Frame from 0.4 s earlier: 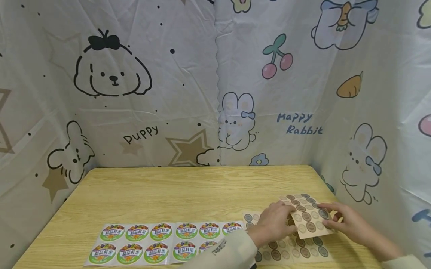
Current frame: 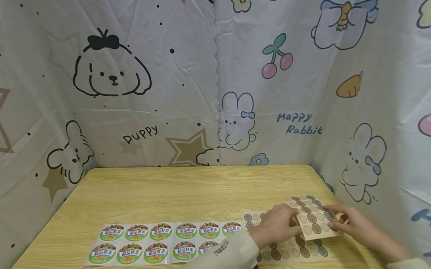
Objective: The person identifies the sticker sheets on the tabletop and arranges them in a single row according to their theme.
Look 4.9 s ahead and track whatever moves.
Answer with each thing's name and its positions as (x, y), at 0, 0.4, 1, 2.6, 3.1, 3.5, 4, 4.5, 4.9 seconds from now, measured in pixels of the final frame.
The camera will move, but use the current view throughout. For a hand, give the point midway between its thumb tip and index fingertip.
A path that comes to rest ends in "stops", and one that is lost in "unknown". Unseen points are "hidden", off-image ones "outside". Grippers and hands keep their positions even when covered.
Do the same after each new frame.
beige sheet of round brown and gray stickers: (312, 217) (323, 221) (331, 225) (333, 234) (332, 235) (332, 235) (328, 235) stops
left hand: (298, 217) (304, 223) (313, 229) unknown
right hand: (321, 213) (332, 217) (339, 218) (341, 232) (345, 234) (345, 234) (339, 225) (327, 220) (316, 216)

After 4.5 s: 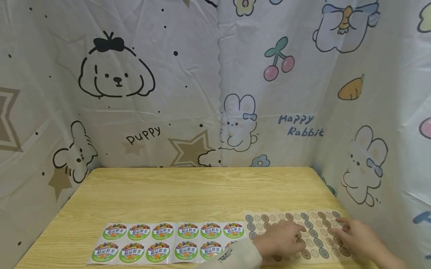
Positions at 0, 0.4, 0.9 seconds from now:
left hand: (304, 236) (293, 234) (279, 232)
right hand: (328, 221) (317, 218) (307, 218)

